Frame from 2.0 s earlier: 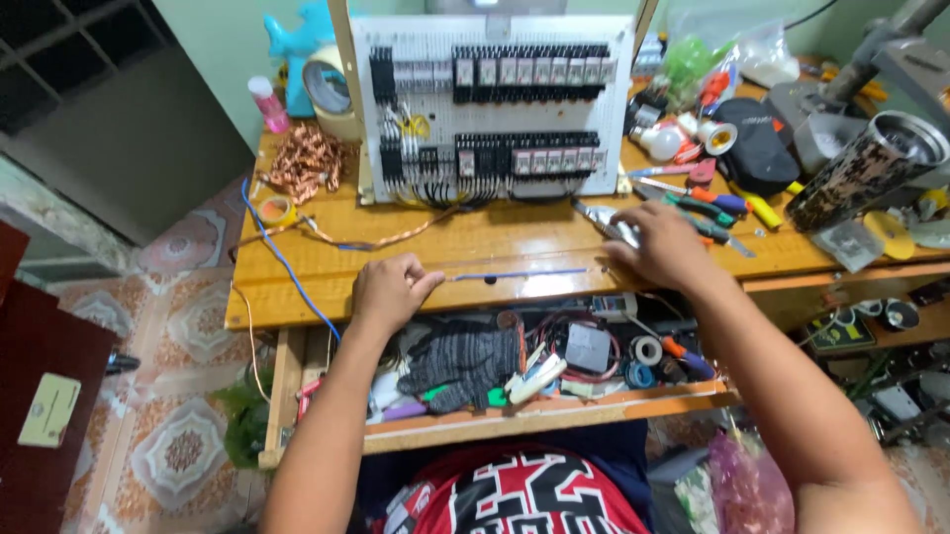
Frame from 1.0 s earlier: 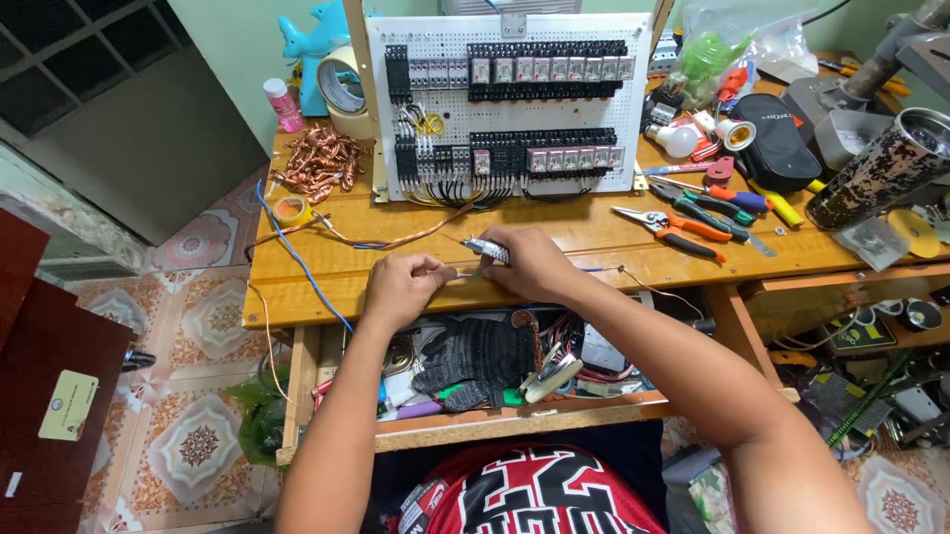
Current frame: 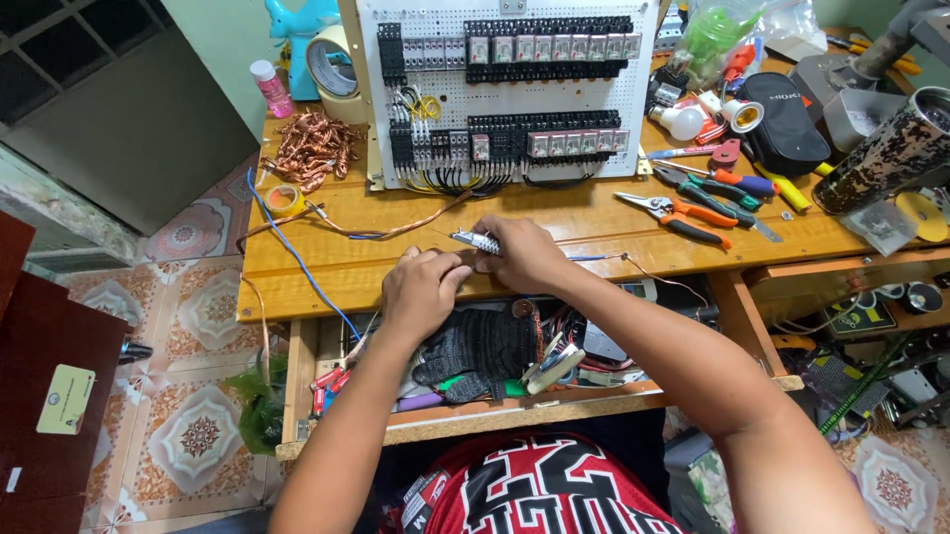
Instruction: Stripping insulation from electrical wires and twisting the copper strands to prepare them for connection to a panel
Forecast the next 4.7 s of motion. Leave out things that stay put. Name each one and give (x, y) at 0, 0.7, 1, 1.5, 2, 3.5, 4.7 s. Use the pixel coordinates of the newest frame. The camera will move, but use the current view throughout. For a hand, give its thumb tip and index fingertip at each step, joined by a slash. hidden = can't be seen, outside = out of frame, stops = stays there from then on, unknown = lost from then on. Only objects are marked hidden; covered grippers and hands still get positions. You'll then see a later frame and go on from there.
silver utility knife: (478, 240) (505, 229) (492, 250) (495, 260) (478, 265) (486, 270) (482, 275)
right hand: (480, 267)/(479, 243) (496, 250)/(488, 220) (513, 264)/(486, 238) (505, 267)/(502, 258) (485, 279)/(477, 265) (501, 277)/(488, 267) (499, 283)/(483, 275)

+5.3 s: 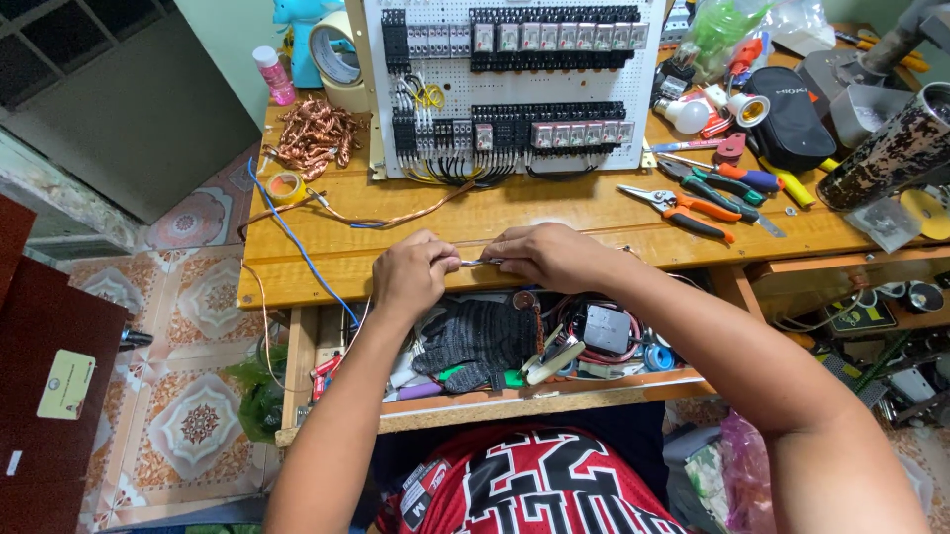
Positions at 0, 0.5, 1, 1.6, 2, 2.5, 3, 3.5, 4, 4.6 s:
left hand: (455, 260)/(455, 258) (453, 262)/(455, 258) (453, 262)/(454, 260) (452, 261)/(453, 258) (455, 264)/(447, 259) (458, 261)/(436, 263) stops

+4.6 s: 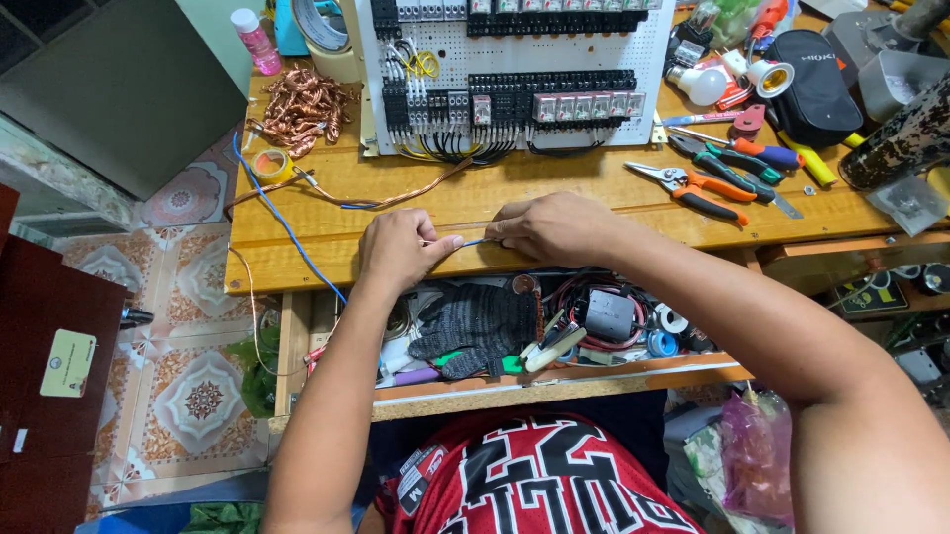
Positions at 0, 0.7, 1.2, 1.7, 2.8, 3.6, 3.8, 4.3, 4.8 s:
right hand: (506, 243)/(495, 241) (492, 242)/(482, 243) (502, 239)/(483, 242) (506, 238)/(494, 240) (513, 241)/(503, 238) (516, 239)/(502, 240) (519, 241)/(504, 239) (531, 239)/(515, 238) (522, 245)/(510, 241)

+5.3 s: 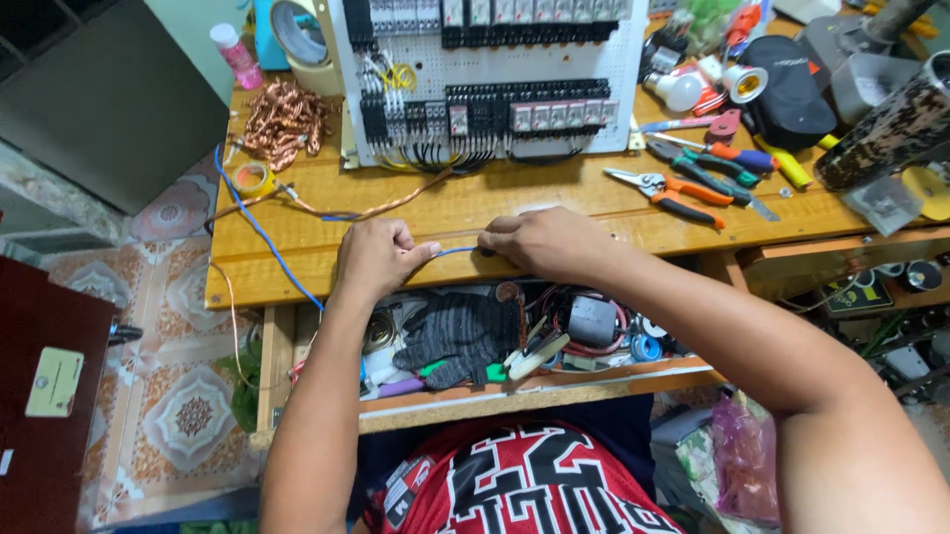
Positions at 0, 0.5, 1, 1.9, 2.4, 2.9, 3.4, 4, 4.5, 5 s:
short blue wire with stripped copper ends: (460, 249) (464, 249) (468, 248) (475, 248) (479, 246) (489, 246) (496, 246) (501, 246) (500, 246) (508, 246)
left hand: (431, 252)/(407, 254) (432, 251)/(407, 255) (432, 251)/(406, 256) (432, 252)/(407, 256) (444, 253)/(436, 237) (472, 242)/(468, 238) (485, 246)/(484, 246) (486, 251)/(490, 252) (482, 251)/(489, 252) (474, 252)/(493, 256)
right hand: (502, 250)/(490, 248) (515, 243)/(498, 243) (521, 243)/(506, 242) (531, 244)/(518, 240) (531, 245)/(520, 242) (530, 246)/(517, 243) (533, 245)/(517, 240) (529, 244)/(516, 240) (532, 243)/(515, 240) (542, 242)/(524, 240)

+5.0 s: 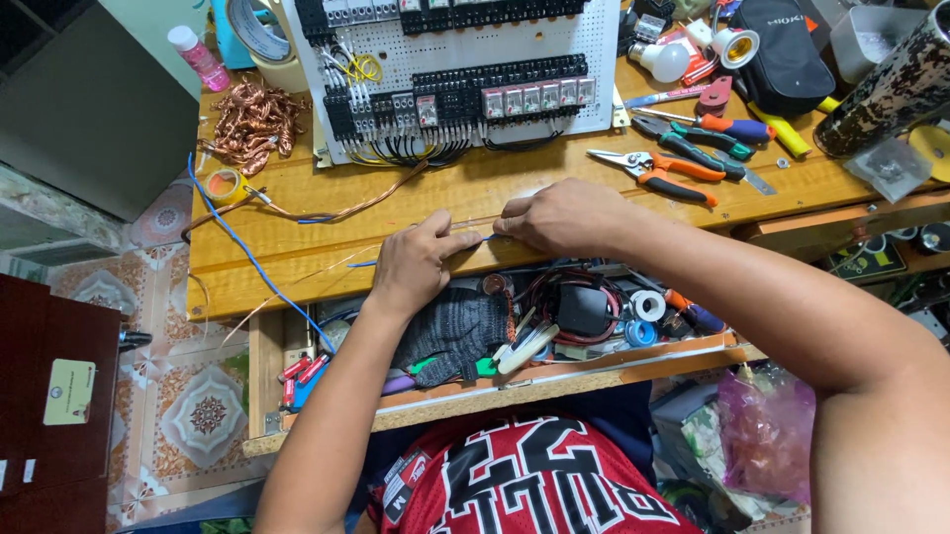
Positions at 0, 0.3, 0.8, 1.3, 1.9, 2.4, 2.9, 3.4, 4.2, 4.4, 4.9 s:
short blue wire with stripped copper ends: (487, 237) (488, 236) (489, 237) (495, 239) (494, 238) (491, 238) (493, 237) (505, 234) (511, 234) (494, 236) (475, 229)
left hand: (452, 246)/(472, 249) (451, 247)/(475, 251) (447, 248)/(472, 253) (447, 246)/(473, 252) (446, 247)/(472, 254) (442, 247)/(471, 252) (441, 246)/(472, 251) (442, 245)/(470, 250) (452, 241)/(468, 248) (453, 241)/(455, 235) (437, 237)/(430, 236)
right hand: (521, 232)/(504, 230) (527, 230)/(504, 229) (531, 233)/(503, 231) (545, 231)/(527, 228) (536, 233)/(522, 231) (535, 232)/(521, 229) (545, 231)/(522, 228) (578, 226)/(556, 221) (603, 220)/(590, 220) (588, 196)/(578, 185) (571, 195)/(560, 171)

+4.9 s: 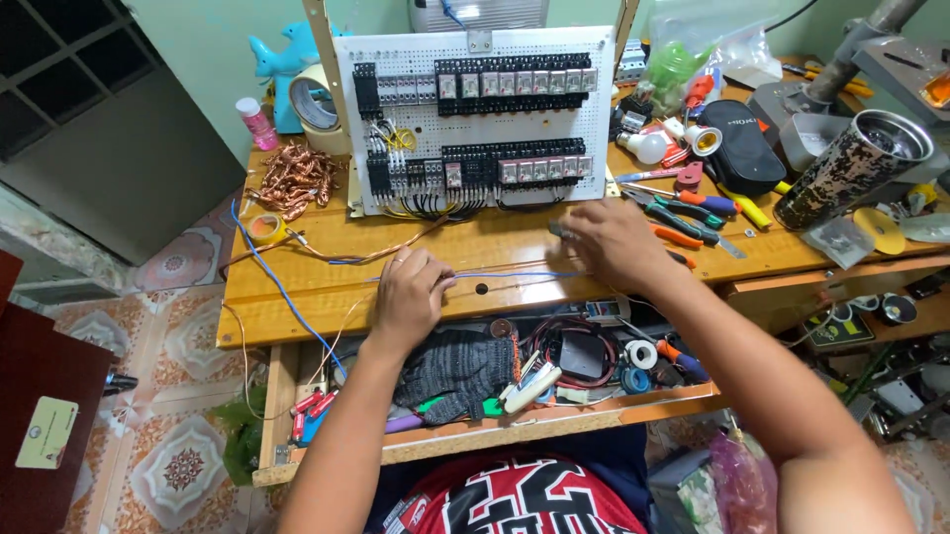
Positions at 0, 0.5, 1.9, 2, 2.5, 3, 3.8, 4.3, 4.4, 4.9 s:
silver utility knife: (564, 231) (598, 238) stops
short blue wire with stripped copper ends: (490, 274) (499, 280) (578, 257) (579, 261) (585, 264) (577, 262) (568, 266) (560, 268) (560, 271) (576, 272)
left hand: (455, 279)/(449, 278) (468, 280)/(465, 283) (548, 290)/(545, 286) (556, 287)/(553, 282) (581, 271)/(577, 271) (568, 257)/(566, 250) (572, 280)/(570, 275) (572, 275)/(570, 272) (574, 276)/(572, 269) (579, 278)/(575, 272)
right hand: (573, 250)/(564, 229) (572, 279)/(567, 278) (591, 268)/(586, 249) (589, 268)/(583, 248) (590, 274)/(584, 248) (590, 279)/(584, 242) (586, 278)/(572, 243) (584, 270)/(572, 233) (584, 269)/(574, 241) (596, 258)/(580, 246)

